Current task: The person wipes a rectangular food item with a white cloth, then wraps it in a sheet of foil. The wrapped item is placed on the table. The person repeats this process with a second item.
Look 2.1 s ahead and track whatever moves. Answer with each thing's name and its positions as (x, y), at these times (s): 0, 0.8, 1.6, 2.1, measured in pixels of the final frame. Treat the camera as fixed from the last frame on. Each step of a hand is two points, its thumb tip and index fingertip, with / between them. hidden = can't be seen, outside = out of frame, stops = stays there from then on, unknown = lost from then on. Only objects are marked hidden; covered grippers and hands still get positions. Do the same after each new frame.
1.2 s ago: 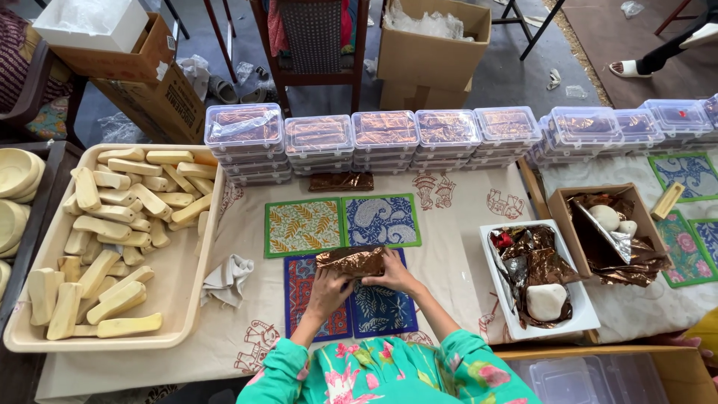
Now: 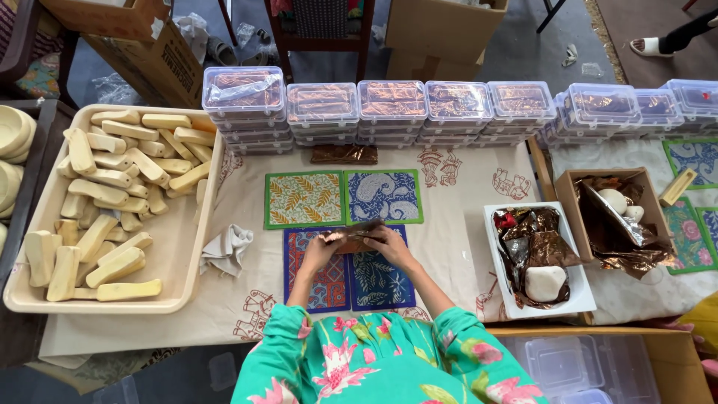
copper-brown foil sheet: (351, 232) (355, 219) (354, 212) (344, 209)
brown rectangular food bar: (352, 246) (360, 241) (357, 232) (356, 231)
left hand: (340, 243)/(337, 238) (353, 250)/(352, 233) (346, 242)/(353, 218) (352, 248)/(351, 223)
right hand: (366, 241)/(367, 236) (365, 235)/(364, 232) (366, 244)/(360, 219) (369, 242)/(360, 220)

